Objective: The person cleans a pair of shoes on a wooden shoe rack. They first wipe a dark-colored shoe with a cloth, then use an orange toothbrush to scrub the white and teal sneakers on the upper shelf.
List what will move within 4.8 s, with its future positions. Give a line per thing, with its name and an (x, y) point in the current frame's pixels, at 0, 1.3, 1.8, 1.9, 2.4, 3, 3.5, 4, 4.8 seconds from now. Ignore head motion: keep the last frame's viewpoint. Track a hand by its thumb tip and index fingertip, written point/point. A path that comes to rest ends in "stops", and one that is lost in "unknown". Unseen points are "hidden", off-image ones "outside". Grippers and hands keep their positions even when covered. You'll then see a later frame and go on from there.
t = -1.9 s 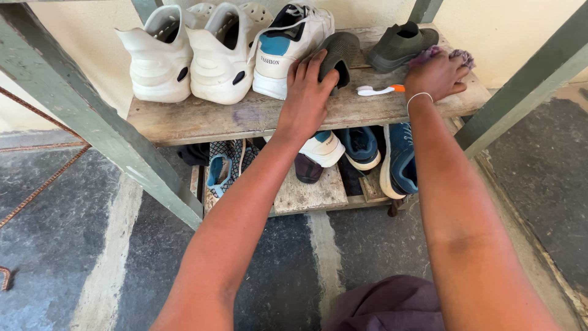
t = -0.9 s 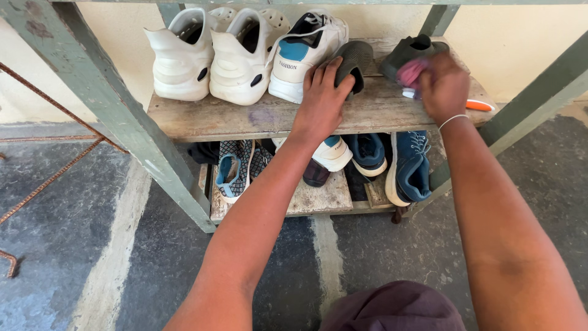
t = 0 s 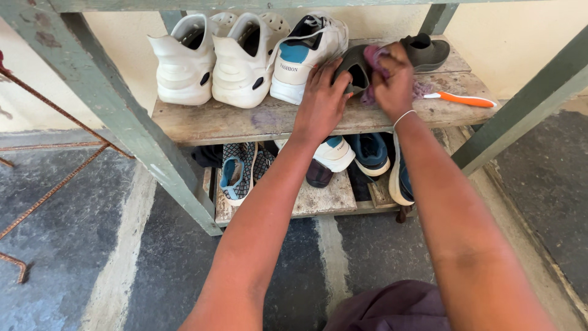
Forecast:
dark olive slip-on shoe: (355, 67) (355, 66) (355, 65) (355, 65) (356, 66) (357, 66) (358, 65) (368, 70) (367, 81)
pink-purple cloth: (377, 69) (378, 65) (369, 70) (369, 65) (372, 67) (374, 69) (370, 85) (389, 88) (380, 92)
left hand: (350, 94)/(347, 79) (347, 97)/(347, 79) (348, 99)/(348, 81) (348, 98)/(348, 81) (349, 99)/(349, 80) (349, 100)/(349, 81) (346, 102)/(349, 82) (346, 110)/(351, 95) (350, 112)/(360, 76)
right hand: (380, 72)/(376, 60) (380, 72)/(375, 66) (375, 78)/(369, 74) (373, 76)/(368, 70) (374, 79)/(370, 70) (375, 79)/(372, 69) (374, 86)/(373, 77) (359, 109)/(370, 102) (365, 116)/(374, 90)

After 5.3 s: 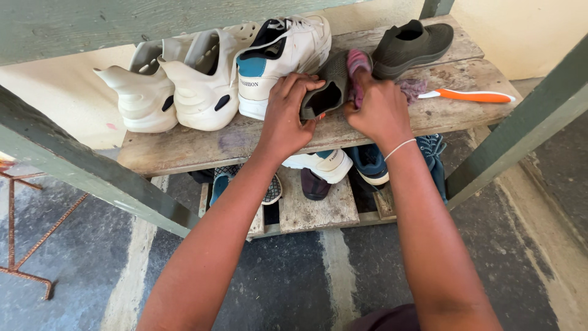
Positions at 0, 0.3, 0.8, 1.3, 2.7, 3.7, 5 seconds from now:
dark olive slip-on shoe: (334, 83) (336, 80) (339, 79) (337, 79) (336, 83) (319, 84) (321, 84)
pink-purple cloth: (360, 74) (351, 83) (352, 87) (381, 65) (384, 59) (343, 101) (350, 70)
left hand: (317, 117)/(321, 84) (316, 116)/(320, 86) (314, 119)/(320, 101) (312, 121)/(319, 108) (318, 122)/(320, 74) (300, 119)/(316, 79) (304, 120)/(312, 56)
right hand: (351, 105)/(356, 78) (347, 109)/(349, 84) (351, 112)/(355, 96) (367, 87)/(381, 65) (368, 84)/(382, 57) (354, 120)/(354, 111) (349, 101)/(355, 78)

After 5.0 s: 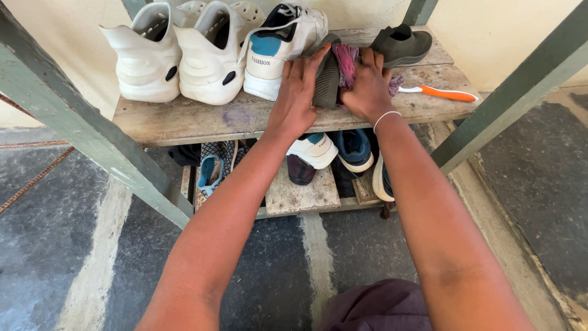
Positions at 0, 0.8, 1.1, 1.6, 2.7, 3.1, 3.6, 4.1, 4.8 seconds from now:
dark olive slip-on shoe: (327, 72) (327, 75) (327, 73) (326, 72) (328, 73) (330, 73) (327, 74) (327, 61) (325, 60)
pink-purple cloth: (347, 64) (342, 62) (347, 54) (332, 75) (345, 51) (352, 50) (343, 52) (326, 85) (324, 84)
left hand: (306, 105)/(324, 44) (307, 104)/(325, 45) (305, 104)/(323, 43) (309, 105)/(317, 38) (319, 107)/(313, 37) (319, 106)/(315, 38) (316, 105)/(314, 38) (312, 103)/(308, 33) (320, 101)/(310, 36)
right hand: (345, 93)/(351, 73) (353, 78)/(348, 66) (351, 78)/(354, 53) (346, 95)/(345, 87) (327, 76)/(345, 42) (332, 75)/(355, 51) (329, 79)/(343, 47) (342, 108)/(338, 92) (334, 92)/(330, 80)

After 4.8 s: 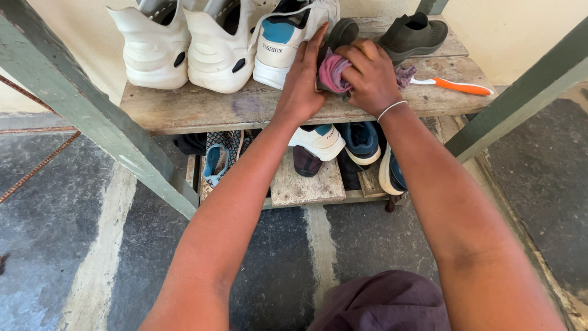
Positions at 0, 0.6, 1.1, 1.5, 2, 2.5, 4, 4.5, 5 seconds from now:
dark olive slip-on shoe: (337, 48) (334, 61) (337, 61) (339, 60) (337, 61) (343, 52) stops
pink-purple cloth: (335, 73) (348, 52) (361, 39) (365, 42) (360, 41) (383, 44) (354, 66) (358, 67) (349, 72)
left hand: (330, 91)/(324, 22) (334, 95)/(328, 29) (327, 90)/(344, 50) (331, 94)/(344, 50) (331, 90)/(344, 49) (341, 74)/(332, 38) (340, 86)/(331, 29) (340, 96)/(343, 33) (336, 93)/(337, 31)
right hand: (345, 81)/(341, 69) (358, 66)/(352, 47) (361, 65)/(364, 38) (362, 63)/(365, 50) (362, 65)/(367, 42) (382, 46)/(386, 30) (352, 69)/(359, 55) (354, 53)/(362, 59) (327, 82)/(356, 44)

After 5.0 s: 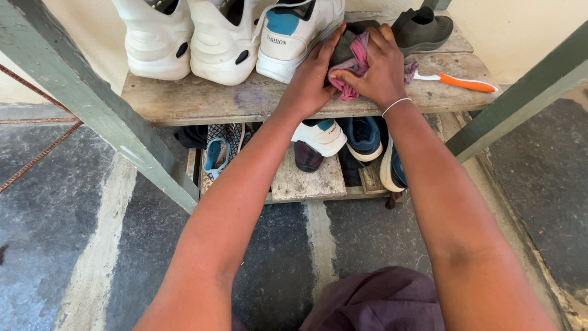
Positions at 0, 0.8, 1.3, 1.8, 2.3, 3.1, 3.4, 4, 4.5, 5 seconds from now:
pink-purple cloth: (353, 66) (353, 67) (351, 67) (357, 62) (353, 67) (358, 60) (353, 64) (351, 66) (362, 58) (362, 59)
right hand: (331, 77)/(360, 38) (336, 70)/(357, 41) (333, 72)/(356, 41) (349, 45)/(362, 50) (334, 71)/(357, 43) (353, 44)/(361, 47) (339, 62)/(358, 50) (340, 57)/(360, 54) (354, 44)/(364, 44) (359, 42)/(365, 42)

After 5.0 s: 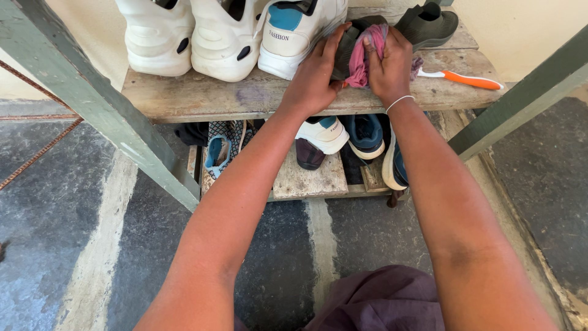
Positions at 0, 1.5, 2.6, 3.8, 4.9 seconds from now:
pink-purple cloth: (366, 55) (357, 64) (381, 46) (391, 42) (383, 40)
right hand: (363, 38)/(368, 38) (337, 65)/(359, 46) (389, 35)/(389, 21) (399, 28)/(402, 22) (387, 35)/(396, 30)

